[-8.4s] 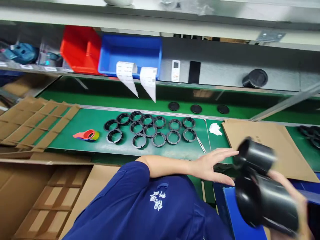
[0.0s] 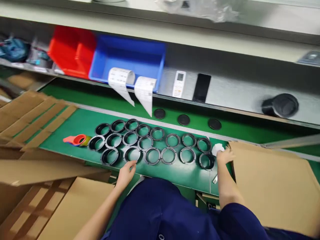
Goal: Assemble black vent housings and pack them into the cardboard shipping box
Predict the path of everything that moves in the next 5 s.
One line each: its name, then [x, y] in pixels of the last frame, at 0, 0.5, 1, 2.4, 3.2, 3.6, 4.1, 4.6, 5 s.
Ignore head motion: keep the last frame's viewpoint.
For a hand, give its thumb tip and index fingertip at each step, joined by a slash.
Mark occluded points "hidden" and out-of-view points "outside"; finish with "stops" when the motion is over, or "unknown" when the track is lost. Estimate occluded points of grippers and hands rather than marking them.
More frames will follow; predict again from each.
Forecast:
round black louvered vent cover: [159, 113] [152, 118] [144, 122] [135, 161] [144, 159] [162, 142] [171, 135] stops
round black louvered vent cover: [183, 120] [183, 120] [183, 120] [183, 120] [183, 120] [183, 120] [183, 120] [183, 120] [163, 115]
left hand: [136, 166]/[138, 164] [118, 176]/[121, 174] [124, 154]/[126, 151] [118, 154]/[140, 148] [136, 149]/[148, 151] [139, 147]/[146, 148] [141, 154]/[145, 152] [138, 155]/[141, 152] [143, 145]/[144, 142]

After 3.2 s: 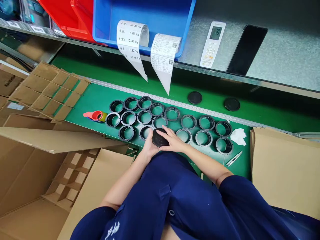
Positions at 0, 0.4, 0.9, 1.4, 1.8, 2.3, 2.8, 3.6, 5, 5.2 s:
round black louvered vent cover: [160, 138] [178, 122] [186, 115] [189, 116] stops
round black louvered vent cover: [194, 98] [194, 98] [194, 98] [194, 98] [181, 93] [156, 128] [157, 139] [162, 145] [186, 136] [186, 136]
round black louvered vent cover: [231, 104] [231, 104] [231, 104] [231, 104] [231, 104] [231, 104] [231, 104] [231, 104] [231, 104] [217, 97]
left hand: [151, 128]/[164, 130] [154, 126]/[161, 127] [156, 132]/[160, 131] [153, 133]/[156, 131] [158, 124]/[159, 121] [144, 120]/[155, 116] [143, 131]/[157, 125] [160, 135]/[165, 136] [145, 142]/[148, 139] [143, 143]/[145, 140]
right hand: [159, 150]/[156, 132] [173, 131]/[179, 114] [182, 116]/[190, 106] [195, 99]/[198, 100] [181, 98]/[186, 103] [169, 124]/[166, 123] [166, 133]/[158, 133] [158, 160]/[160, 134] [224, 99]/[222, 101] [218, 97]/[215, 98]

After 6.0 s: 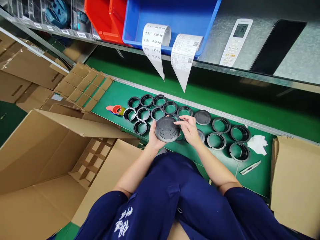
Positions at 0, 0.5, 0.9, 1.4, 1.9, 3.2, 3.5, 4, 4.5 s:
round black louvered vent cover: [199, 137] [199, 137] [199, 137] [199, 137] [199, 137] [194, 140] [162, 152] [75, 172] [83, 164]
round black louvered vent cover: [167, 129] [171, 144] [172, 147] [167, 145] [176, 138] [176, 148] [103, 167] [62, 182] [78, 173]
left hand: [155, 120]/[168, 117] [157, 130]/[174, 130] [159, 133]/[173, 136] [161, 138]/[169, 140] [157, 145]/[161, 144] [179, 157]/[181, 138] [116, 170]/[102, 157] [75, 178]/[60, 179] [88, 171]/[77, 170]
right hand: [182, 124]/[175, 124] [180, 136]/[171, 137] [176, 146]/[170, 140] [166, 154]/[169, 133] [171, 144]/[178, 130] [194, 144]/[194, 129] [165, 155]/[163, 138] [85, 175]/[76, 161] [90, 167]/[81, 159]

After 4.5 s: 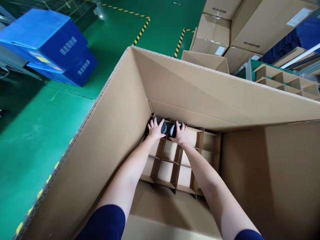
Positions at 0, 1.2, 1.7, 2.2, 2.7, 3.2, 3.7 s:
left hand: [164, 136]/[162, 120] [153, 164]/[149, 162] unknown
right hand: [169, 138]/[178, 122] [200, 199]/[195, 189] outside outside outside outside unknown

